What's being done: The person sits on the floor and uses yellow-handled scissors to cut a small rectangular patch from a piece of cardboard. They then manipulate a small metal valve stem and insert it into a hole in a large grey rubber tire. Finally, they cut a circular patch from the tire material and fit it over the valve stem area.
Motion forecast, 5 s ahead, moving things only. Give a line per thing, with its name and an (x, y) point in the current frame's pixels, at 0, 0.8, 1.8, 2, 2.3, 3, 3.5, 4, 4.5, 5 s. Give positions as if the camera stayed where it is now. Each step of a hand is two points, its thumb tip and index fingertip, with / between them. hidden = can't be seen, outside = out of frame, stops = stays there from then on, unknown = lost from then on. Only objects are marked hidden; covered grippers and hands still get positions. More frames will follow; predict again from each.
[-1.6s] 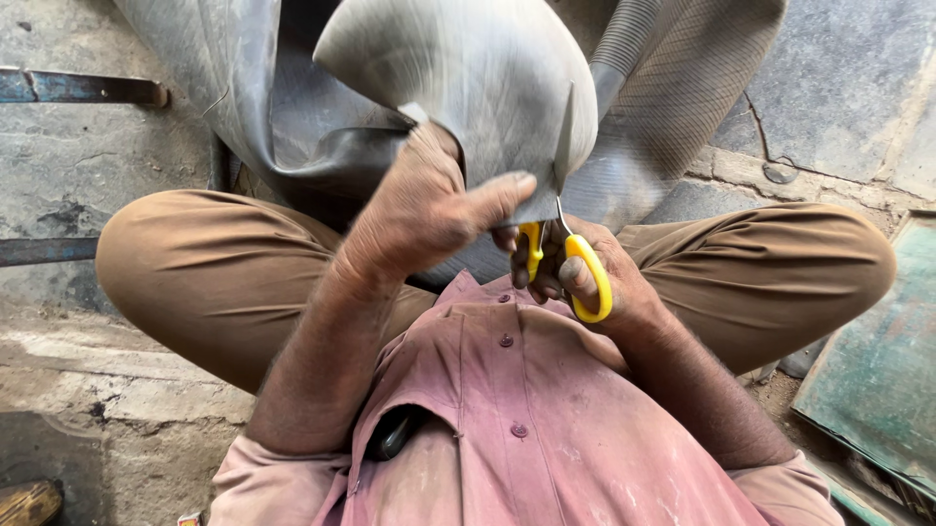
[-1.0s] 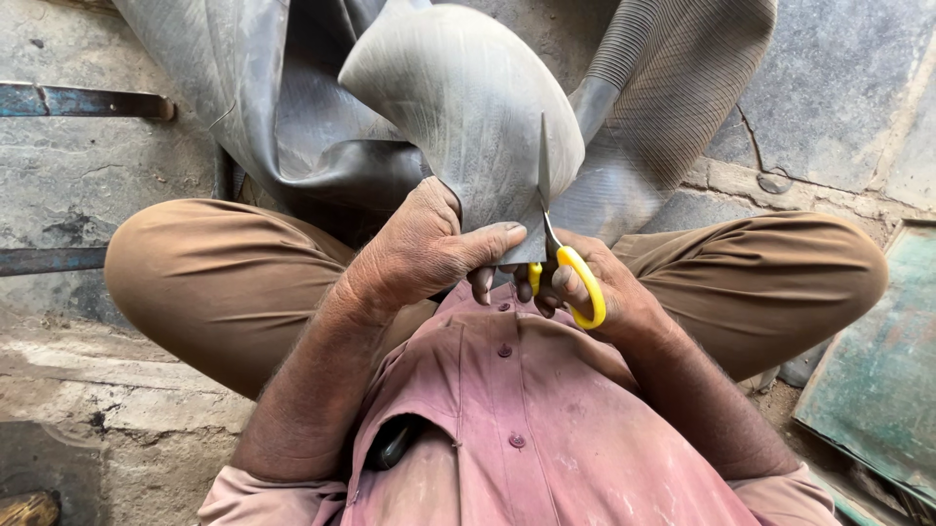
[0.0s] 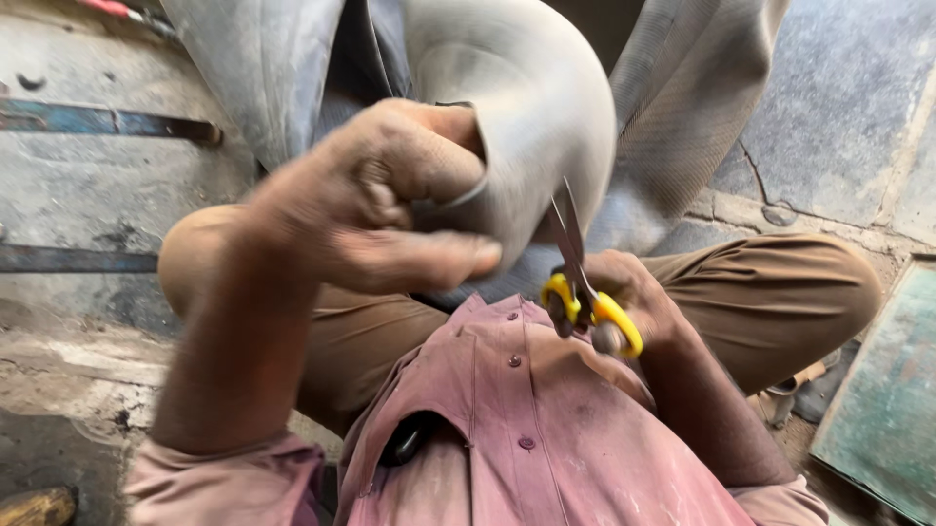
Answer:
yellow-handled scissors: (579, 281) (532, 282) (511, 305) (512, 308) (514, 308) (527, 260) (668, 166) (576, 189) (637, 139) (548, 191)
small grey rubber patch: hidden hidden hidden hidden hidden (483, 289) (498, 256) (515, 221) (535, 181) (477, 134)
curved grey rubber scrap sheet: (519, 124) (500, 162) (481, 188) (487, 187) (494, 190) (481, 171) (211, 29) outside hidden hidden
left hand: (477, 259)/(440, 249) (442, 231)/(459, 215) (423, 285)/(434, 281) (425, 291)/(444, 283) (438, 307)/(452, 303) (470, 304)/(466, 296) outside outside (530, 175)/(533, 186) (474, 136)/(481, 141)
right hand: (608, 345)/(556, 306) (543, 335)/(520, 306) (538, 345)/(504, 334) (532, 353)/(505, 335) (526, 351)/(501, 335) (539, 283)/(517, 274) (703, 180)/(634, 192) (561, 217)/(543, 196) (595, 195)/(568, 155) (546, 250)/(515, 204)

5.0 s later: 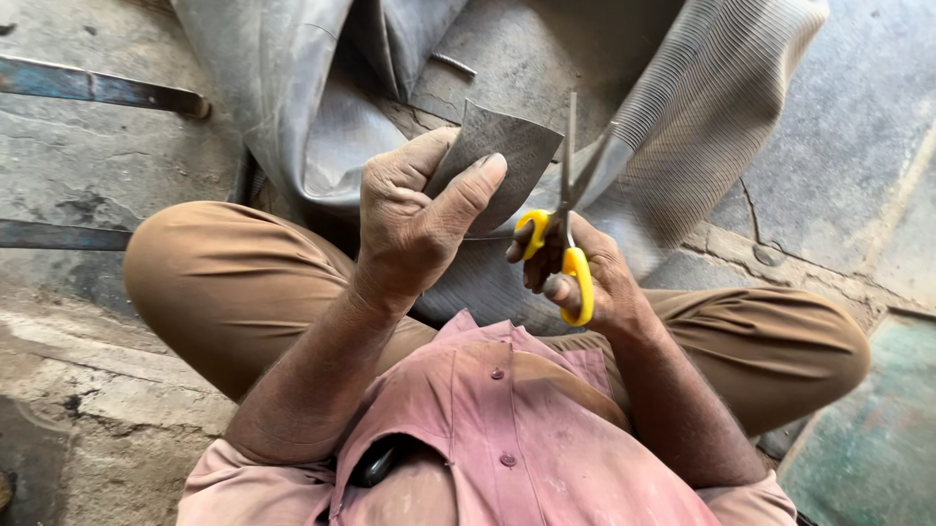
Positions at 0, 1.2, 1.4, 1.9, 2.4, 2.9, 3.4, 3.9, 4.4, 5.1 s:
yellow-handled scissors: (563, 222) (554, 225) (551, 224) (550, 234) (540, 242) (541, 231) (555, 220) (549, 227) (545, 228) (551, 235)
small grey rubber patch: (497, 164) (499, 151) (496, 147) (499, 174) (500, 212) (491, 177) (498, 148) (487, 173) (503, 188) (494, 201)
left hand: (494, 167)/(500, 171) (485, 155)/(487, 159) (471, 142)/(480, 146) (500, 172)/(494, 157) (507, 198)/(511, 182) (492, 168)/(483, 157) (505, 167)/(513, 154) (501, 190)/(501, 188) (506, 211)/(510, 208) (483, 200)/(498, 176)
right hand: (557, 288)/(524, 227) (552, 289)/(531, 251) (550, 287)/(531, 251) (547, 282)/(521, 233) (535, 304)/(513, 231) (541, 290)/(543, 259) (539, 274)/(541, 247) (547, 293)/(526, 236) (551, 294)/(530, 245) (554, 297)/(530, 250)

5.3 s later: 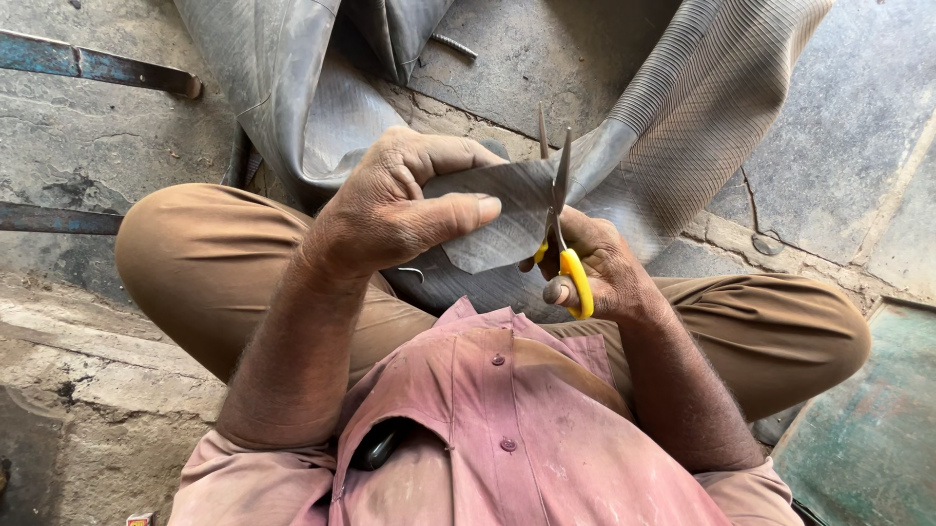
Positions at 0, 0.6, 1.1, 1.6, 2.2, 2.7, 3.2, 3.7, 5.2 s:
yellow-handled scissors: (557, 231) (542, 241) (633, 158) (616, 169) (657, 148) stops
small grey rubber patch: (500, 213) (464, 214) (481, 153) (545, 175) (571, 162) (559, 153) (551, 185) (567, 198) (564, 217)
left hand: (492, 210)/(518, 190) (453, 208)/(480, 191) (475, 155)/(485, 142) (532, 175)/(548, 157) (543, 168)/(546, 172) (554, 175)/(554, 165) (535, 173)/(532, 183) (549, 185)/(545, 193) (572, 236)/(576, 210)
right hand: (553, 298)/(529, 242) (539, 309)/(551, 268) (591, 198)/(631, 180) (631, 170)/(657, 160) (601, 170)/(610, 154) (548, 195)/(566, 155) (580, 196)/(568, 177) (577, 199)/(574, 180) (559, 235)/(565, 225)

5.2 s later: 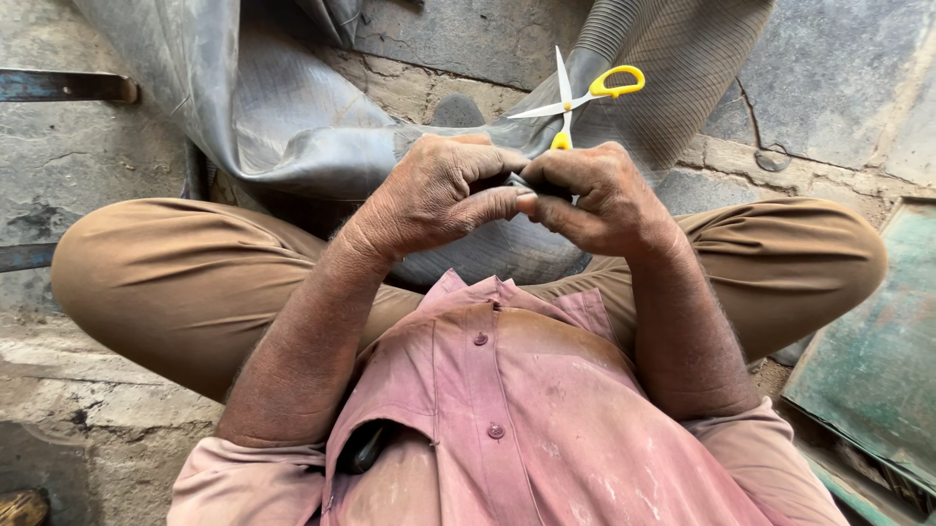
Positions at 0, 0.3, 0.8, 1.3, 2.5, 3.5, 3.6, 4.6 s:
yellow-handled scissors: (575, 104) (575, 104) (571, 107) (570, 132) (436, 202) (485, 249) (489, 252) (444, 272)
small grey rubber patch: (522, 183) (531, 160) (478, 127) (483, 129) (469, 86) (510, 127) (508, 125) (411, 152)
left hand: (531, 203)/(534, 173) (533, 164)/(535, 146) (479, 106)/(485, 112) (485, 108)/(491, 110) (448, 59)/(464, 74) (509, 104)/(514, 118) (514, 105)/(517, 115) (420, 154)/(418, 133)
right hand: (521, 203)/(526, 191) (557, 181)/(537, 163) (561, 170)/(598, 76) (569, 139)/(596, 108) (481, 163)/(471, 120) (484, 164)/(488, 184) (484, 166)/(488, 183) (500, 257)/(467, 216)

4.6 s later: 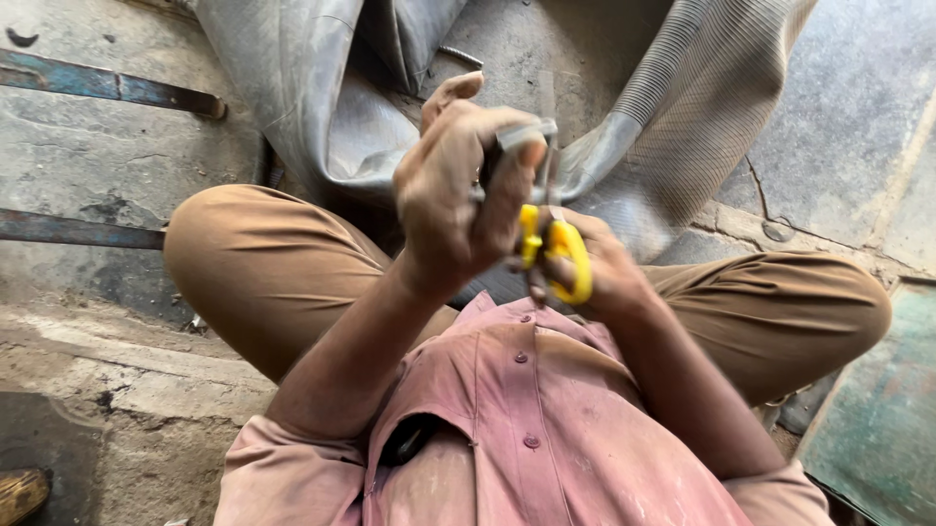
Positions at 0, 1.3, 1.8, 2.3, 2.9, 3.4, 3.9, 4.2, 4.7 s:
yellow-handled scissors: (550, 226) (571, 294) (572, 296) (576, 297) (478, 327) (207, 491) (208, 306) (216, 235) (207, 198)
small grey rubber patch: (521, 146) (528, 272) (520, 270) (494, 250) (254, 457) (446, 226) (525, 149) (542, 149) (583, 113)
left hand: (531, 146)/(526, 134) (550, 274)/(530, 252) (538, 273)/(523, 246) (513, 266)/(508, 232) (229, 456)/(259, 439) (188, 438)/(165, 437) (192, 417)/(176, 414) (229, 333)/(227, 336) (207, 208)/(192, 196)
right hand: (554, 260)/(520, 231) (561, 385)/(594, 302) (560, 379)/(596, 307) (550, 347)/(566, 293) (440, 370)/(396, 340) (457, 252)/(435, 175) (518, 160)/(522, 109) (532, 147)/(531, 115) (558, 120)/(593, 56)

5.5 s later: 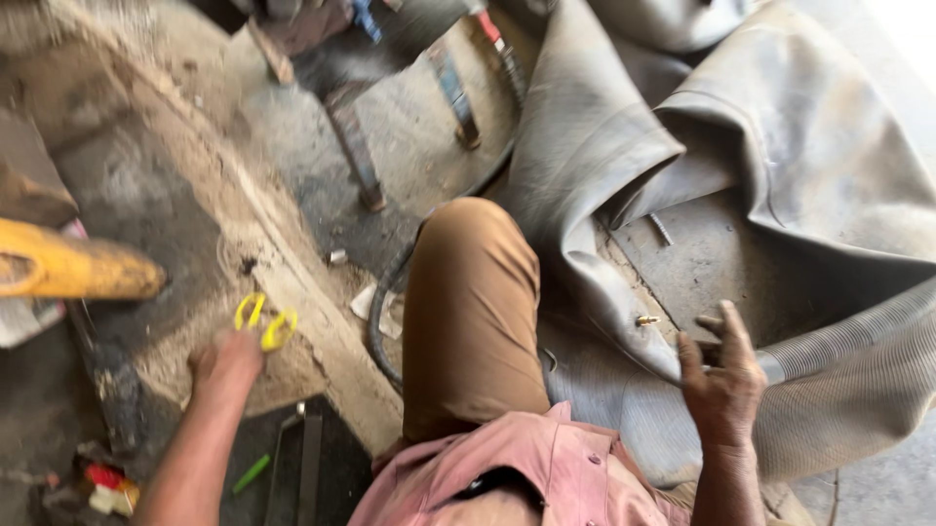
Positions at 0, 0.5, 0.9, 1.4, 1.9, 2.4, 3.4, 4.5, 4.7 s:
yellow-handled scissors: (260, 327) (294, 351) (294, 351) (294, 351) hidden hidden hidden hidden hidden
small grey rubber patch: (709, 351) (707, 362) (755, 352) (719, 338) (757, 346) (743, 364) (670, 363) (699, 393) (587, 418)
large grey inner tube with valve: (643, 365) (643, 365) (643, 365) (650, 362) (670, 388) (663, 377) (720, 364) (648, 359) (674, 359)
left hand: (262, 339)/(256, 332) (703, 353)/(778, 286) (732, 368)/(815, 294) (602, 346)/(620, 297) (633, 337)/(640, 335) (627, 371)/(649, 329) (672, 356)/(654, 343) (602, 347)/(628, 300) (626, 329)/(644, 303)
right hand: (684, 337)/(727, 302) (725, 385)/(719, 335) (743, 356)/(735, 345) (730, 348)/(737, 329) (771, 360)/(772, 341) (753, 370)/(761, 359) (682, 371)/(679, 365) (719, 396)/(713, 386) (602, 418)/(602, 412)

